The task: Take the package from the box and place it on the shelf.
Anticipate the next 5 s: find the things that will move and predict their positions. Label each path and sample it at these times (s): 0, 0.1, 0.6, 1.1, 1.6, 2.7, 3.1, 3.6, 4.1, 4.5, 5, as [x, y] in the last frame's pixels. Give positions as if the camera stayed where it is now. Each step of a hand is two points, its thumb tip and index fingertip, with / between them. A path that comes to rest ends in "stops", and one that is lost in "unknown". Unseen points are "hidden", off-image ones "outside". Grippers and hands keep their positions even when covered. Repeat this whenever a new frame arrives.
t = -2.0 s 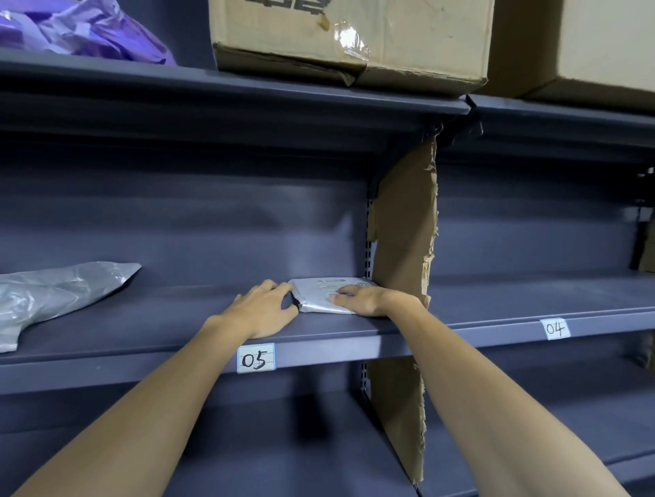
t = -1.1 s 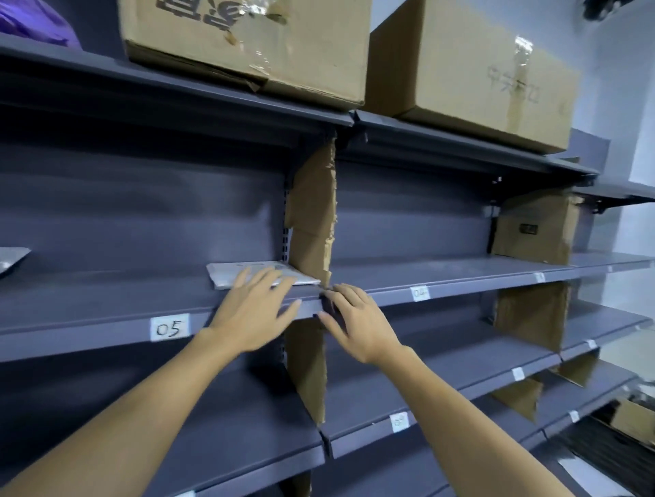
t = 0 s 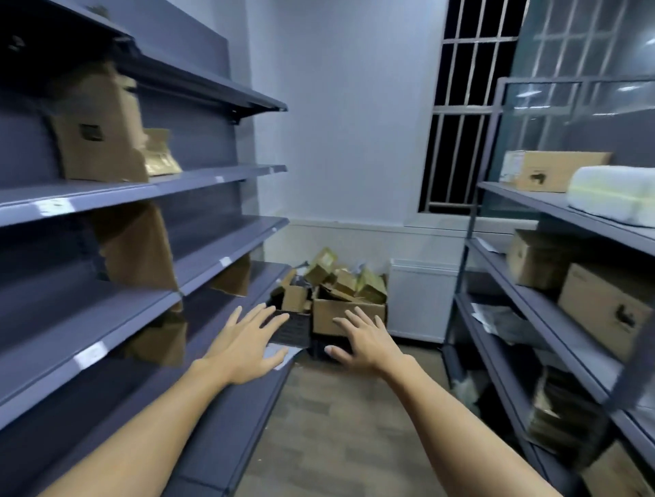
left hand: [286, 345]/[288, 308] [302, 325]/[304, 295] [327, 285]/[331, 269] [348, 262]/[352, 256] [345, 256]/[349, 252] [348, 268]/[348, 270] [347, 279]/[346, 281] [339, 285]/[340, 281] [336, 291]/[339, 287] [336, 291]/[338, 287] [359, 277]/[356, 272]
right hand: [327, 343]/[336, 314] [336, 327]/[345, 301] [345, 289]/[352, 274] [359, 267]/[364, 258] [355, 258]/[359, 253] [365, 270]/[369, 271] [361, 282]/[368, 282] [376, 269]/[377, 274] [373, 271]/[381, 279] [379, 277]/[384, 279] [375, 285]/[380, 285]

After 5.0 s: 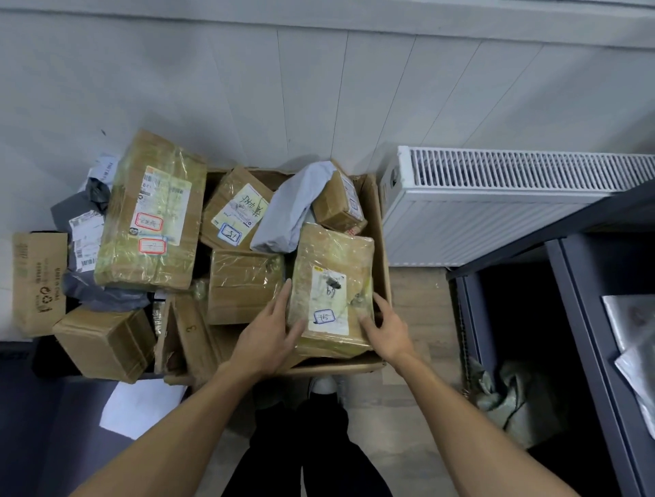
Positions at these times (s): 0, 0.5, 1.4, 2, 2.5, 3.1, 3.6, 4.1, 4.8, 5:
yellow-taped cardboard box with blue-edged sticker: [332, 291] [331, 290] [342, 287] [336, 305] [338, 314] [363, 312] [363, 306] [351, 255] [259, 192] [251, 211]
left hand: [305, 314]/[289, 273] [321, 282]/[312, 246] [295, 237]/[291, 226] [312, 278]/[290, 253] [313, 312]/[296, 274] [343, 335]/[315, 271] [340, 353]/[314, 268] [313, 308]/[279, 205] [209, 289]/[67, 127] [211, 344]/outside
right hand: [362, 314]/[373, 291] [348, 289]/[369, 257] [387, 296]/[412, 268] [364, 340]/[380, 349] [374, 332]/[394, 327] [409, 324]/[427, 317] [371, 363]/[416, 300] [361, 332]/[424, 246] [286, 285]/[360, 128] [326, 350]/[365, 120]

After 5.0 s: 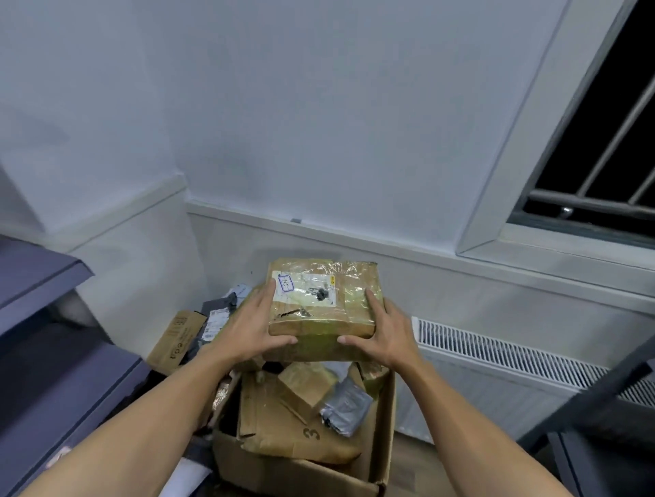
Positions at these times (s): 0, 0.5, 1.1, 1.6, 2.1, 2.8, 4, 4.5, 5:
yellow-taped cardboard box with blue-edged sticker: [322, 308] [225, 380] outside hidden hidden hidden hidden hidden hidden
left hand: [300, 337]/[272, 274] [205, 424]/[123, 344] outside unknown
right hand: [337, 333]/[368, 286] [259, 397]/[278, 310] outside unknown

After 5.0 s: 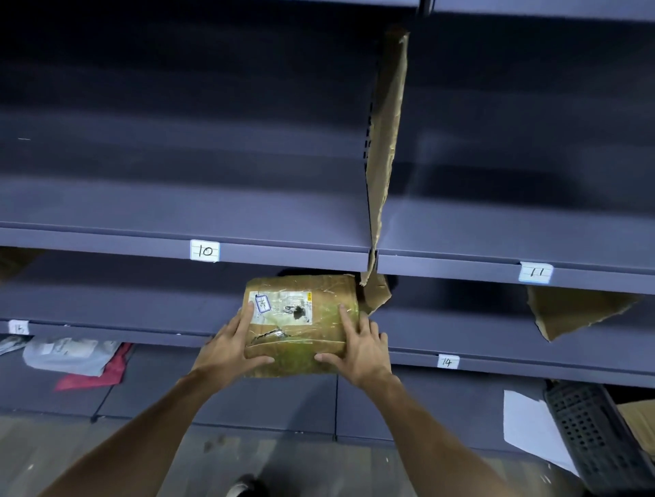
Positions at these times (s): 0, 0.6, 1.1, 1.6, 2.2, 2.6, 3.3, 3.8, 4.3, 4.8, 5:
yellow-taped cardboard box with blue-edged sticker: [300, 324] [295, 310] [296, 293] [300, 280] [296, 272] [308, 276] [308, 276] hidden hidden hidden hidden
left hand: [275, 356]/[250, 300] [261, 335]/[265, 301] [259, 308]/[263, 285] [264, 290]/[276, 270] [266, 288]/[277, 266] [293, 311]/[308, 284] [453, 452]/[490, 420] outside outside outside outside
right hand: [315, 352]/[344, 301] [316, 357]/[325, 308] [316, 326]/[322, 280] [334, 296]/[323, 259] [319, 289]/[325, 250] [322, 323]/[336, 288] [481, 467]/[530, 455] outside outside outside outside

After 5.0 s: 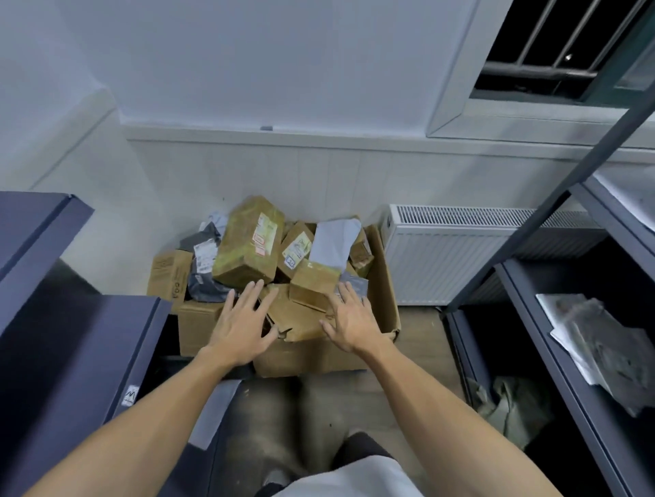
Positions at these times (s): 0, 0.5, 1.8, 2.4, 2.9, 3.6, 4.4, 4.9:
light gray poly mailer: [334, 243] [334, 243] [324, 229] [327, 226] [326, 219] stops
small brown box with white label: [313, 284] [313, 284] [313, 284] [313, 284] [318, 286] [347, 260] [344, 264] [330, 263]
left hand: [280, 320]/[275, 284] [316, 268]/[308, 248] [318, 258]/[307, 251] [330, 253]/[325, 240] [316, 261]/[309, 249] [312, 258]/[305, 257] [313, 265]/[308, 258] [324, 253]/[309, 255]
right hand: [322, 316]/[328, 288] [350, 263]/[352, 247] [341, 263]/[344, 246] [333, 262]/[332, 256] [327, 275]/[336, 278] [333, 285]/[336, 280] [352, 270]/[360, 272] [335, 276]/[339, 280]

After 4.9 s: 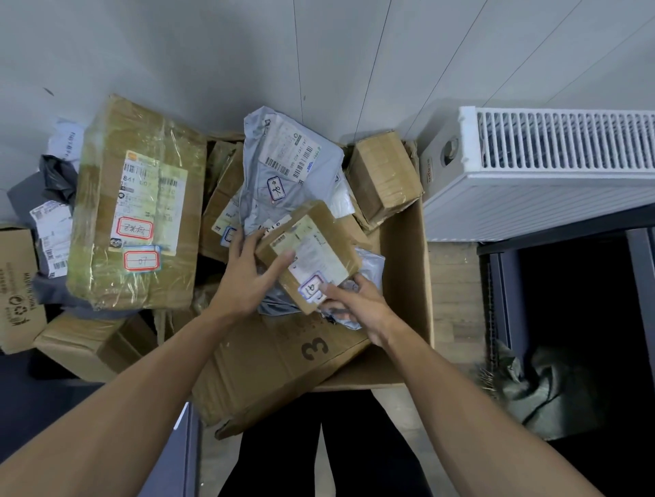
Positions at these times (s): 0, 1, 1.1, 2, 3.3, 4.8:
light gray poly mailer: [289, 169] [274, 173] [278, 172] [317, 217] [334, 239] [277, 47]
small brown box with white label: [309, 256] [277, 297] [278, 297] [294, 304] [309, 308] [53, 226]
left hand: [292, 252]/[269, 231] [257, 272]/[245, 274] [253, 273]/[248, 273] [275, 297]/[260, 259] [324, 347]/[307, 258] [156, 349]/outside
right hand: [320, 287]/[329, 277] [296, 230]/[302, 234] [304, 228]/[309, 230] [347, 226]/[352, 207] [360, 252]/[365, 226] [400, 148]/[407, 12]

